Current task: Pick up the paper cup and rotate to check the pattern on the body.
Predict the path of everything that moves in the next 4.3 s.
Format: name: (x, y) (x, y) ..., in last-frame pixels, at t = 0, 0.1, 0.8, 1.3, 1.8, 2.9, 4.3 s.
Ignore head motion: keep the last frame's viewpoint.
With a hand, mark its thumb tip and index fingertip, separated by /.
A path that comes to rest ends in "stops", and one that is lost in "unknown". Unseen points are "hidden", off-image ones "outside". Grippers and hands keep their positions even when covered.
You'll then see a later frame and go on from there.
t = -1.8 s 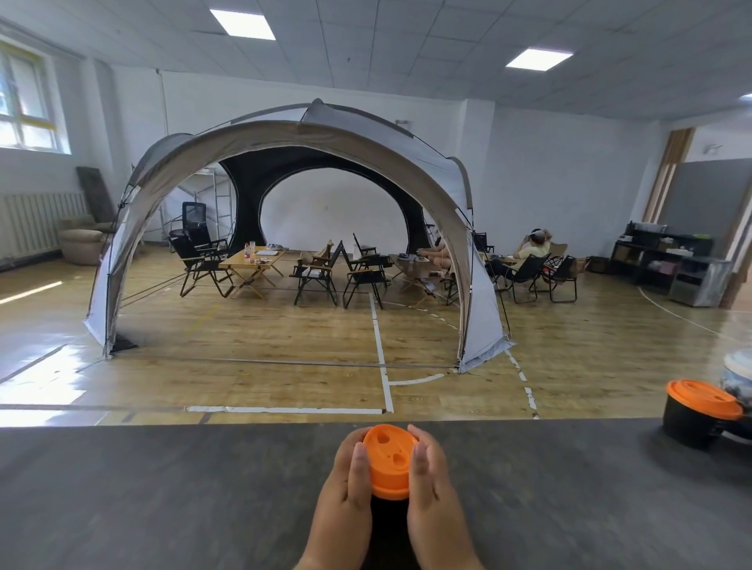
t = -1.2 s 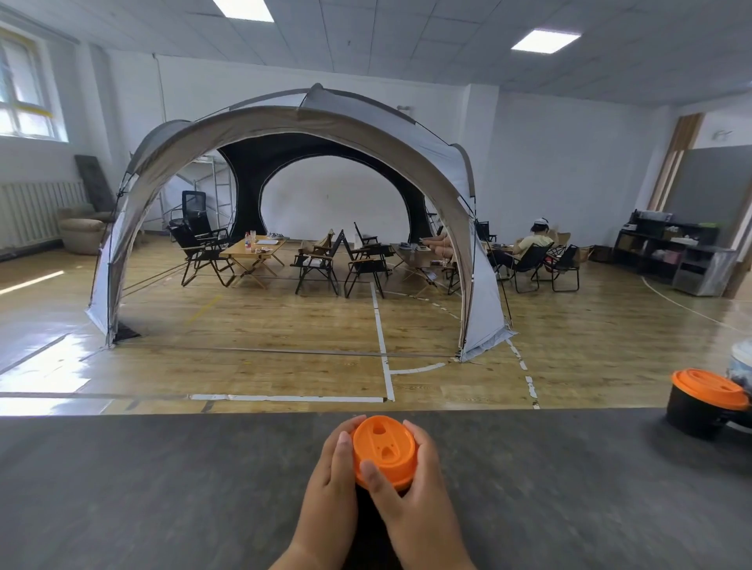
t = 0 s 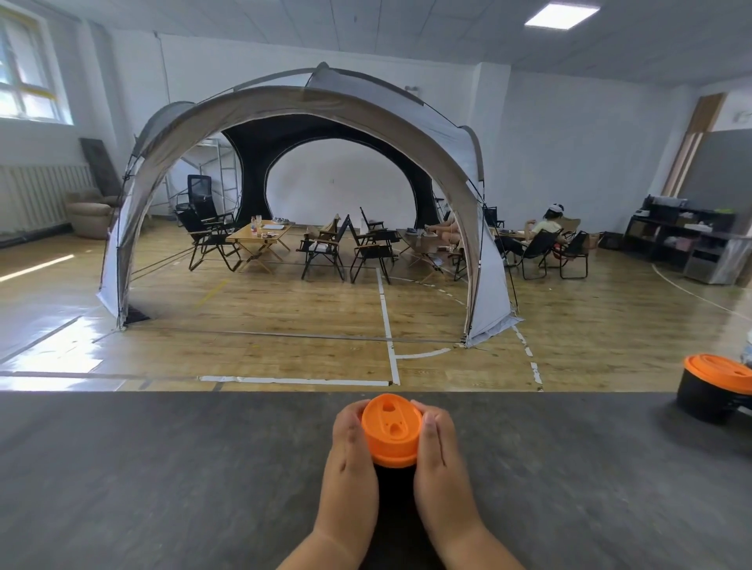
black paper cup with orange lid: (392, 444) (391, 445) (388, 441) (387, 438) (381, 442) (380, 461) (437, 286)
left hand: (354, 407)/(378, 400) (350, 405)/(368, 393) (357, 404)/(372, 396) (363, 398)/(376, 390) (352, 398)/(376, 399) (353, 399)/(379, 406) (414, 319)/(448, 317)
right hand: (426, 413)/(401, 407) (426, 414)/(400, 408) (416, 409)/(400, 395) (410, 411)/(402, 389) (395, 420)/(392, 401) (403, 408)/(384, 408) (439, 235)/(399, 259)

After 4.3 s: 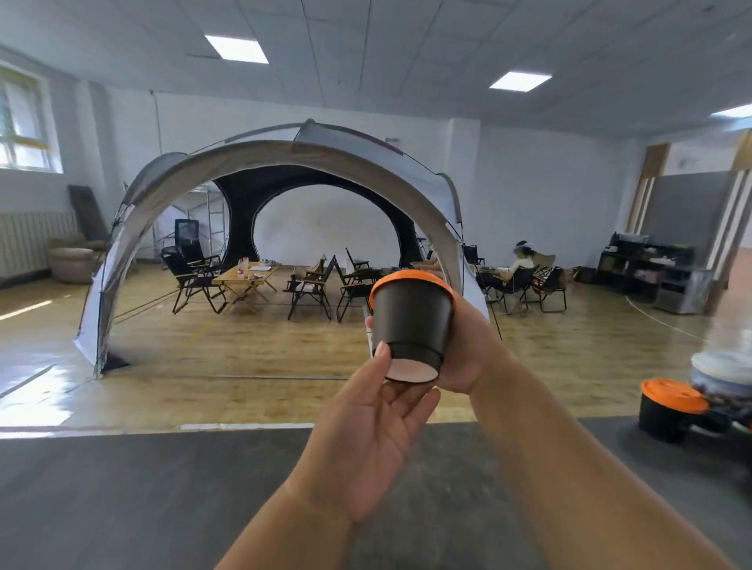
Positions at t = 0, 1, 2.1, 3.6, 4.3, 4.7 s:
black paper cup with orange lid: (411, 326) (411, 310) (419, 290) outside (730, 460) (740, 459)
left hand: (392, 353)/(420, 350) (423, 349)/(388, 330) (394, 370)/(451, 341) outside/(717, 319) (749, 498)/(692, 437) (736, 495)/(660, 426)
right hand: (412, 284)/(381, 302) (469, 246)/(423, 252) (475, 223)/(421, 245) outside/(712, 274) outside/(741, 446) outside

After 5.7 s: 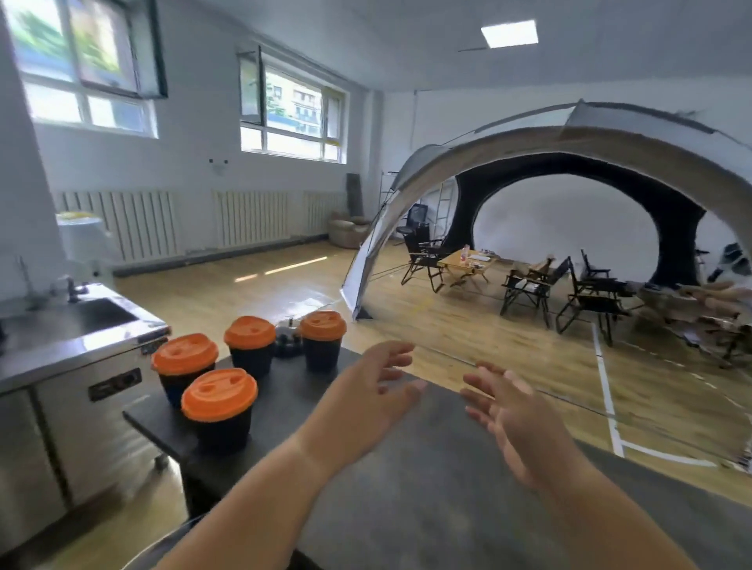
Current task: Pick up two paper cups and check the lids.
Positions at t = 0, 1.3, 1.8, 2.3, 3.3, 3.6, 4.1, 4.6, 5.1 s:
glossy black cup with orange lid: (322, 341) (662, 378) outside outside outside outside outside outside outside
black paper cup with orange lid: (220, 410) (526, 418) outside outside stops
left hand: (424, 382)/(418, 342) (575, 420)/(552, 361) outside outside outside outside outside outside outside
right hand: (479, 372)/(472, 365) (605, 380)/(625, 339) outside outside outside outside outside outside outside

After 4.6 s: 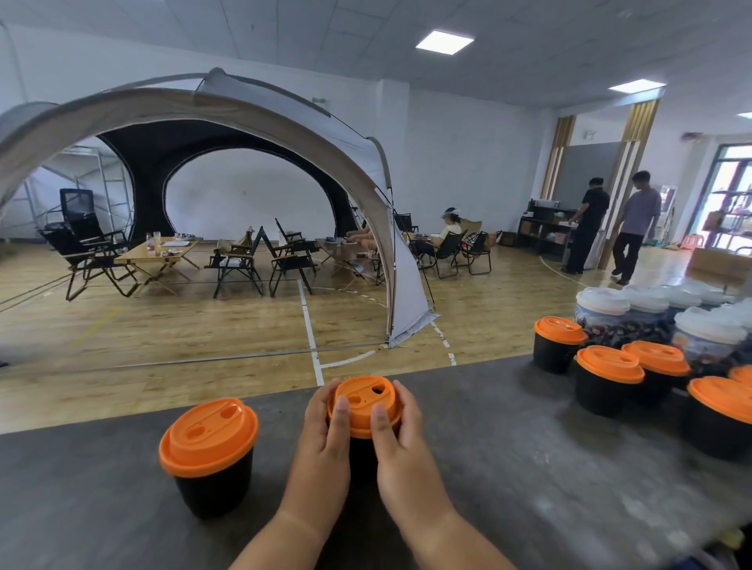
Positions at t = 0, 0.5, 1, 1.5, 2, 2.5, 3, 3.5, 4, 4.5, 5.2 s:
glossy black cup with orange lid: (364, 425) (361, 430) (360, 433) (368, 433) (359, 436) (362, 434) (357, 434) (358, 433) (356, 441) (359, 427) (283, 144)
left hand: (346, 396)/(346, 373) (330, 391)/(345, 381) (322, 393)/(338, 381) (333, 399)/(345, 381) (320, 390)/(341, 383) (331, 403)/(343, 385) (325, 393)/(347, 384) (323, 393)/(334, 382) (324, 392)/(334, 378) (313, 371)/(345, 379) (232, 197)/(281, 187)
right hand: (373, 404)/(386, 373) (369, 402)/(381, 384) (374, 391)/(373, 378) (387, 382)/(398, 369) (373, 395)/(359, 387) (365, 392)/(377, 377) (365, 392)/(350, 374) (359, 399)/(366, 376) (366, 404)/(358, 376) (380, 383)/(362, 376) (298, 47)/(219, 99)

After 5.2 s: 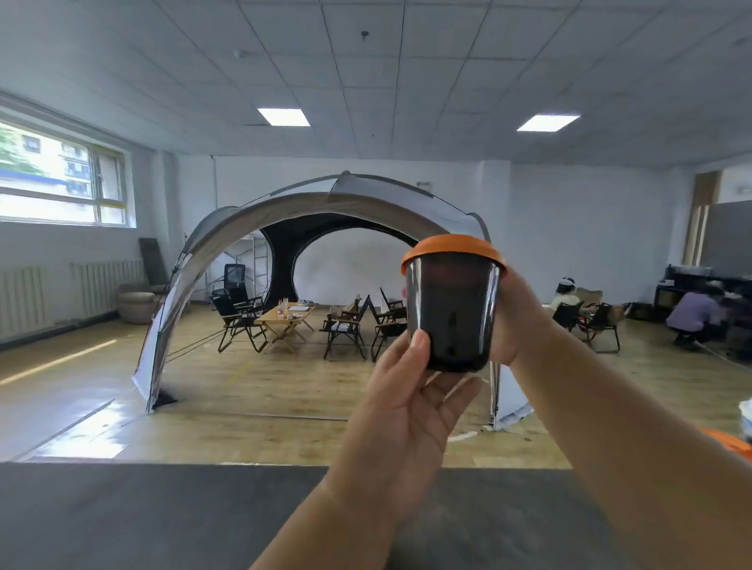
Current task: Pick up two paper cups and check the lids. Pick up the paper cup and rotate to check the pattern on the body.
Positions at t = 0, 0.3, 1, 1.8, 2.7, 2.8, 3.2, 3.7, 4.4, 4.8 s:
glossy black cup with orange lid: (452, 302) (236, 234) outside outside (514, 446) (615, 498) outside outside outside hidden
left hand: (436, 350)/(453, 332) (332, 299)/(305, 261) (168, 277)/(195, 255) (151, 313)/(124, 244) (540, 514)/(492, 422) outside/(565, 473) outside/(750, 541) outside (499, 499)/(483, 445) (320, 484)/(317, 449)
right hand: (460, 237)/(406, 265) (351, 164)/(322, 204) (245, 132)/(246, 177) (151, 204)/(225, 212) (566, 386)/(508, 387) (636, 447)/(578, 446) outside outside (515, 487)/(497, 490) (384, 453)/(396, 441)

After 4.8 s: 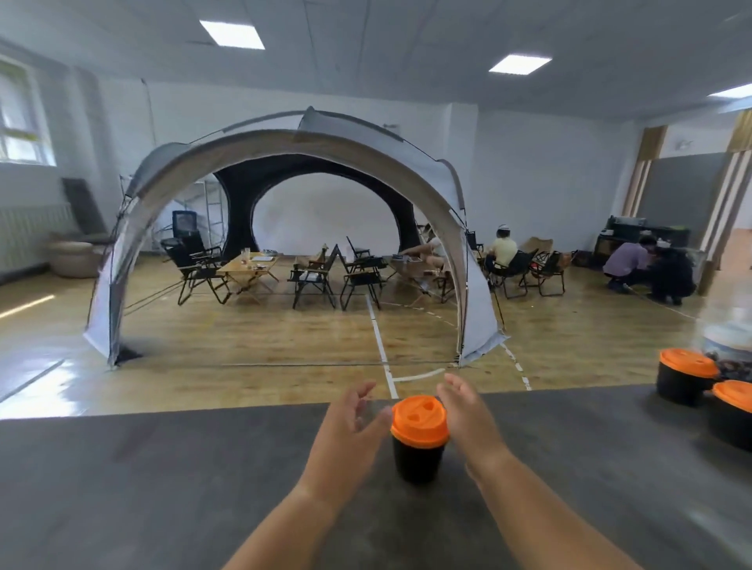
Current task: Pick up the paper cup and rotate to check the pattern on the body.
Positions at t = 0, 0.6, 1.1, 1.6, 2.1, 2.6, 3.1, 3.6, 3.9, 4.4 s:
left hand: (393, 410)/(383, 380) (393, 409)/(402, 401) (399, 414)/(405, 405) (397, 414)/(404, 404) (396, 415)/(403, 404) (393, 414)/(403, 405) (380, 405)/(394, 400) (381, 404)/(394, 401) (383, 403)/(388, 400) (381, 413)/(391, 408)
right hand: (438, 381)/(440, 370) (437, 395)/(427, 403) (411, 399)/(407, 403) (438, 399)/(420, 403) (444, 406)/(429, 399) (417, 427)/(432, 398) (410, 424)/(424, 404) (422, 420)/(427, 410) (421, 416)/(422, 404) (417, 414)/(430, 398)

